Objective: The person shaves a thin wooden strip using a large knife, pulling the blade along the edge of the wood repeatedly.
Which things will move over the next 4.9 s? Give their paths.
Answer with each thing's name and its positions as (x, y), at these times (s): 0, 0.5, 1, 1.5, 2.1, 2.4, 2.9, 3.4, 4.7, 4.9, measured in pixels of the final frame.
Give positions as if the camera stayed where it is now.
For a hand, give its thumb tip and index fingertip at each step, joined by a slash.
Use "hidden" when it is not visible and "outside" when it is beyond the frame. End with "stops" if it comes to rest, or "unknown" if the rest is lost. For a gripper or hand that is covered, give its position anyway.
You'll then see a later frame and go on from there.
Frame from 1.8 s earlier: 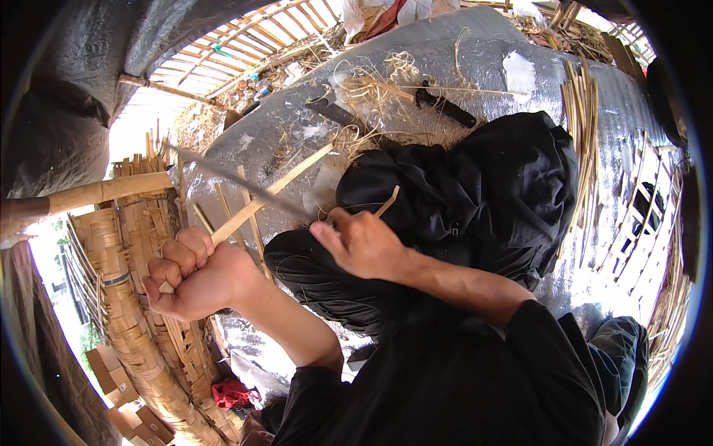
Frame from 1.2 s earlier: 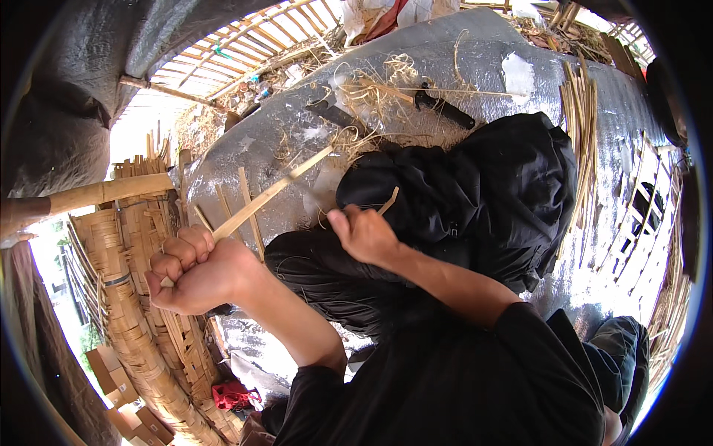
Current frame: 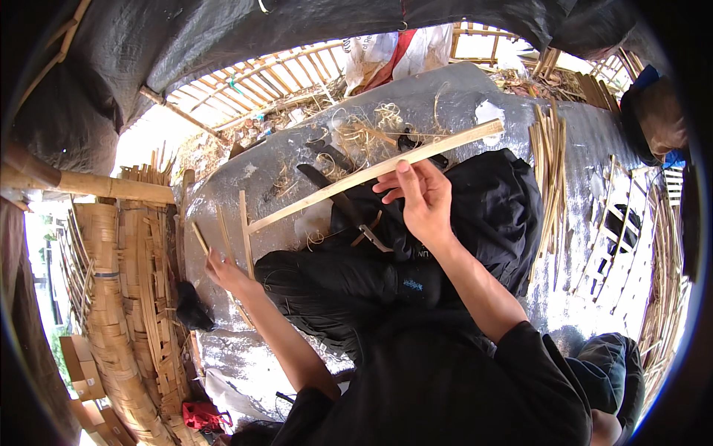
thin bamboo strip: (373, 173) (397, 186) (559, 85) (580, 181) (564, 200) (562, 195) (556, 195) (550, 197) hidden hidden
left hand: (214, 245)/(218, 243) (414, 171)/(406, 164) (265, 165)/(266, 169) (286, 197)/(282, 195) (280, 207)/(275, 208) (284, 208)/(280, 206) (283, 208)/(283, 206) (284, 209)/(285, 206) (214, 245)/(203, 238) (221, 261)/(213, 256)
right hand: (404, 163)/(389, 168) (391, 196)/(388, 182) (624, 78)/(614, 71) (590, 139)/(591, 139) (546, 215)/(558, 210) (561, 219)/(561, 220) (538, 215)/(546, 218) (532, 216)/(556, 198) (507, 156)/(510, 160) (394, 238)/(393, 217)

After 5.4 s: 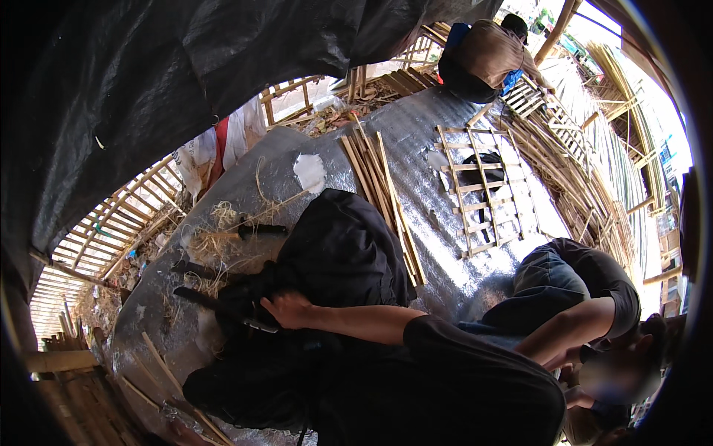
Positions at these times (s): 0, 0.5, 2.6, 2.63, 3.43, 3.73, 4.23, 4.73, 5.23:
flat bamboo strip: (159, 409) (159, 409) (170, 414) (170, 413) (136, 421) (133, 391) (158, 311) (151, 307) (165, 320)
left hand: (174, 410)/(166, 410) (176, 409)/(169, 409) (219, 436)/(221, 444) (220, 436)/(223, 443) (199, 441)/(202, 439) (207, 420)/(208, 411) (238, 378)/(248, 366) (245, 374)/(244, 371) (240, 377)/(239, 371)
right hand: (279, 314)/(266, 300) (279, 323)/(271, 310) (277, 311)/(271, 299) (277, 311)/(271, 299) (272, 310)/(264, 296) (223, 351)/(209, 332) (202, 349)/(205, 345) (198, 344)/(198, 342) (188, 333)/(189, 332)

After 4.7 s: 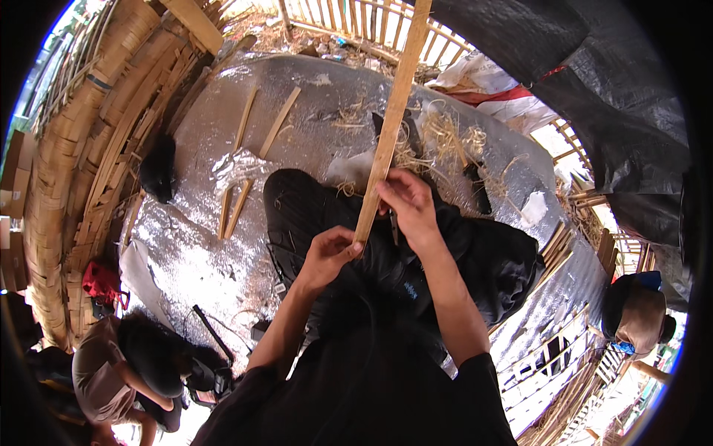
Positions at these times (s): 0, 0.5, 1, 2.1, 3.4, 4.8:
flat bamboo strip: (396, 111) (395, 137) (417, 147) (370, 178) (282, 162) (305, 113)
left hand: (361, 247)/(361, 242) (360, 245)/(364, 239) (317, 265)/(312, 256) (316, 209)/(319, 204) (286, 151)/(289, 156) (279, 165)/(282, 164)
right hand: (380, 185)/(377, 182) (389, 170)/(386, 168) (387, 177)/(374, 166) (378, 173)/(375, 181) (365, 248)/(374, 255) (373, 265)/(369, 268)

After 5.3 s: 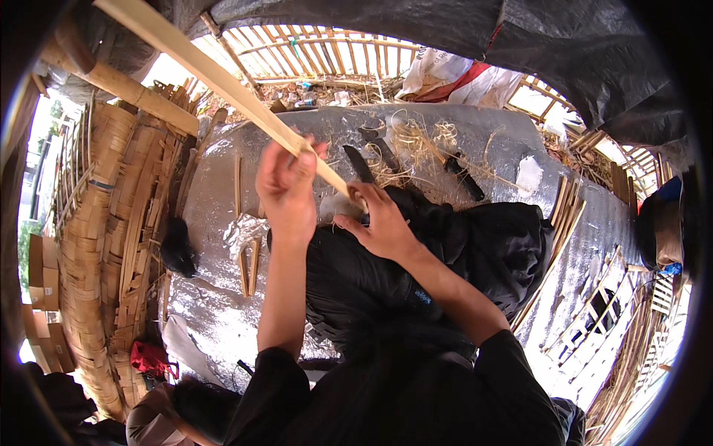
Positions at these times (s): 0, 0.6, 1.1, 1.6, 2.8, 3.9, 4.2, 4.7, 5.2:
large dark-bladed knife: (363, 175) (363, 175) (373, 196) (368, 159) (385, 93) (403, 165) (420, 102) (415, 122) (400, 144)
flat bamboo strip: (273, 126) (261, 198) (281, 185) (308, 164) (351, 136) (390, 126) (361, 136) (348, 137) (358, 137)
left hand: (309, 158)/(291, 131) (135, 171)/(185, 150) (140, 194)/(209, 193) (201, 149)/(261, 148) (262, 126)/(316, 127) (310, 82)/(354, 86) (261, 103)/(314, 100) (236, 116)/(290, 107) (259, 84)/(315, 84)
right hand: (342, 217)/(351, 191) (350, 231)/(351, 217) (386, 242)/(392, 233) (372, 205)/(375, 225) (387, 147)/(379, 167) (397, 183)/(391, 208) (407, 159)/(390, 180) (409, 176)/(398, 201) (399, 198)/(388, 226)

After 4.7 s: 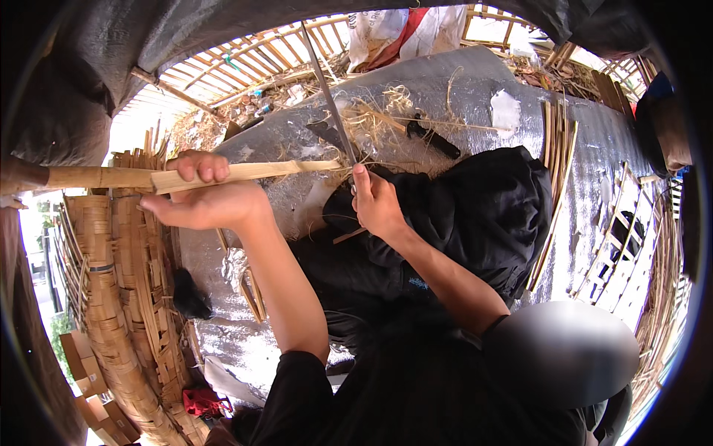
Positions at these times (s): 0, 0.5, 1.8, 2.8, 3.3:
large dark-bladed knife: (333, 111) (322, 142) (300, 159) (305, 140) (265, 116)
flat bamboo strip: (252, 171) (243, 180) (241, 183) (249, 189) (237, 201)
left hand: (137, 211)/(183, 171) (123, 193)/(177, 152) (134, 205)/(184, 198) (143, 233)/(195, 221) (146, 247)/(190, 234)
right hand: (358, 166)/(359, 193) (355, 193)/(357, 222) (330, 190)/(342, 213) (347, 185)/(354, 214) (309, 177)/(315, 201)

